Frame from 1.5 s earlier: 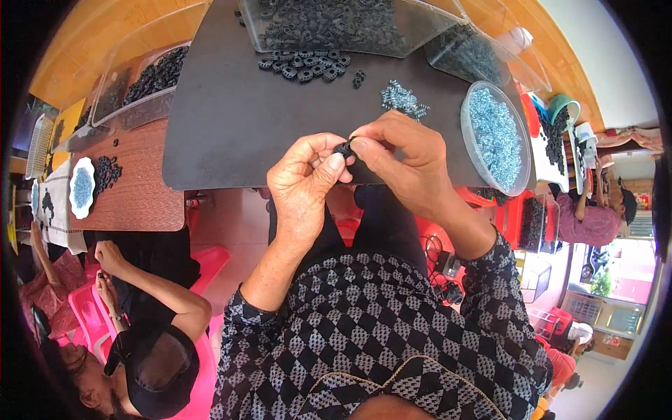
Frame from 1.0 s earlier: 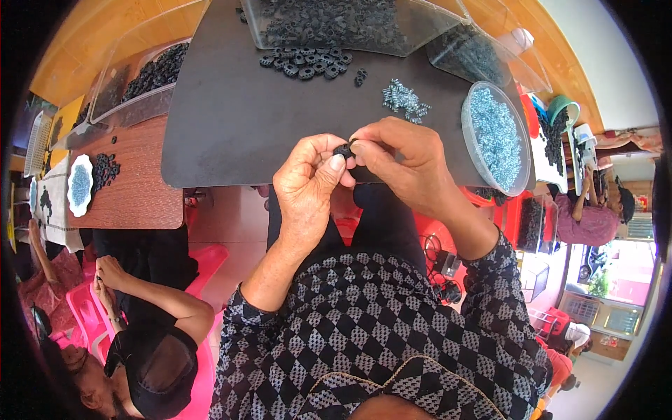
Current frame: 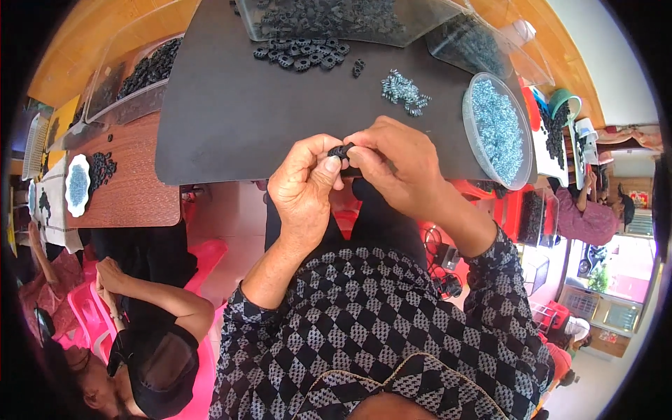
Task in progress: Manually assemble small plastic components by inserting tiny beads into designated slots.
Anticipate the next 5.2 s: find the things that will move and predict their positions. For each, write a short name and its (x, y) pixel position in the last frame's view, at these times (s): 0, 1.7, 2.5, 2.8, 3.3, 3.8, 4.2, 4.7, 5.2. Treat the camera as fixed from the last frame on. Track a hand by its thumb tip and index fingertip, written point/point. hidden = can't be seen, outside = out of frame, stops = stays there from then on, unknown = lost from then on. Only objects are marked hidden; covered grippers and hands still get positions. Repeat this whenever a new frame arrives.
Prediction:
right hand: (356, 153)/(358, 145) (348, 157)/(347, 150) (353, 148)/(349, 142) (354, 152)/(354, 146) (353, 156)/(359, 152) (354, 156)/(355, 150) (362, 152)/(356, 147) (353, 165)/(363, 162) (353, 173)/(359, 164)

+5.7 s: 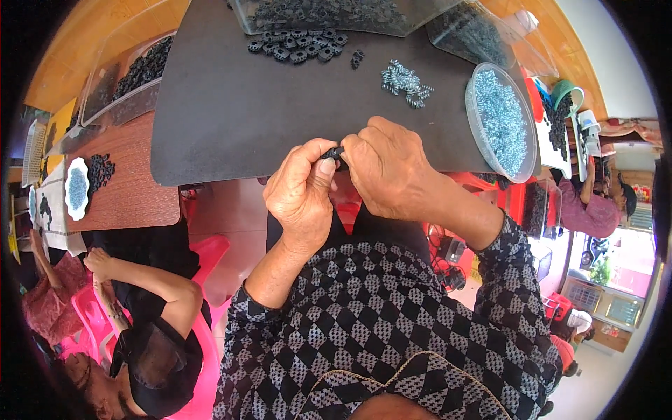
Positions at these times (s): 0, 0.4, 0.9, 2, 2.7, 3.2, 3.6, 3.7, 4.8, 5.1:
black plastic ring housing: (331, 154) (332, 148) (329, 141) (335, 147) (338, 151) stops
small black plastic insert: (340, 150) (341, 144) (336, 135) hidden (342, 141) (346, 143) (346, 147) (344, 145) (348, 151) (349, 148)
left hand: (331, 156)/(328, 144) (331, 153)/(329, 139) (330, 148)/(330, 130) (327, 148)/(327, 136) (334, 156)/(334, 138) (339, 162)/(337, 142) (335, 158)/(334, 142) (334, 158)/(334, 142) (337, 162)/(337, 150) (338, 161)/(337, 147)
right hand: (353, 172)/(357, 158) (354, 159)/(346, 143) (348, 161)/(349, 141) (337, 164)/(345, 142) (350, 155)/(344, 135) (357, 147)/(354, 135) (356, 151)/(348, 138) (353, 150)/(347, 136) (358, 155)/(352, 140) (360, 154)/(352, 138)

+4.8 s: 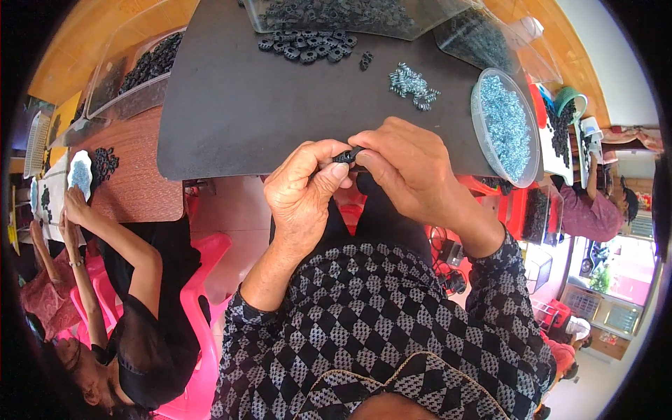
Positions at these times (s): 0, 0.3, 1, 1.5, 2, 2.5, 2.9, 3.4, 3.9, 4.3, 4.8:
small black plastic insert: (356, 151) (357, 148) (357, 144) (359, 148) (353, 145) (350, 146) (351, 146) (348, 145) (345, 150) (342, 154) (344, 156)

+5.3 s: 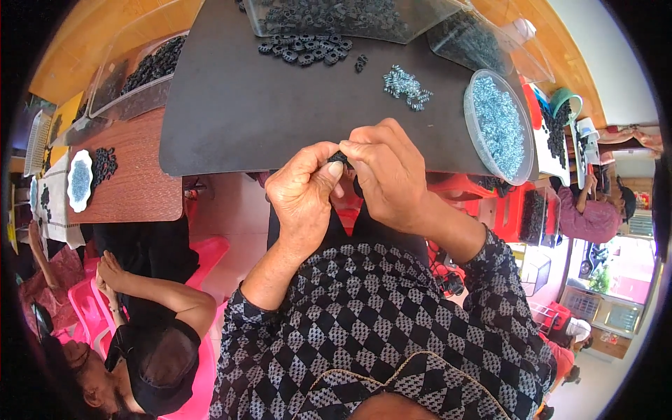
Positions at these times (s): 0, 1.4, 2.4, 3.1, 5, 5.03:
left hand: (337, 162)/(339, 148) (336, 151)/(334, 143) (323, 151)/(324, 141) (319, 156)/(326, 147) (246, 64)/(257, 44) (247, 64)/(257, 44)
right hand: (353, 164)/(351, 147) (339, 166)/(342, 137) (326, 172)/(330, 134) (325, 161)/(334, 130) outside outside

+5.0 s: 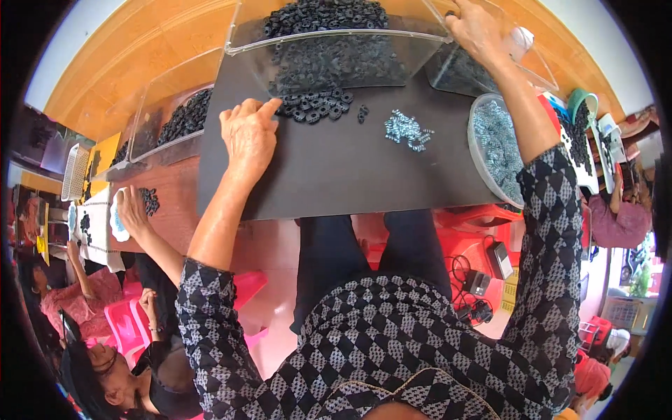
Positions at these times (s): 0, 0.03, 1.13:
left hand: (269, 122)/(275, 103) (270, 121)/(276, 103) (336, 174)/(335, 165)
right hand: (453, 17)/(458, 0) (451, 17)/outside (397, 142)/(394, 136)

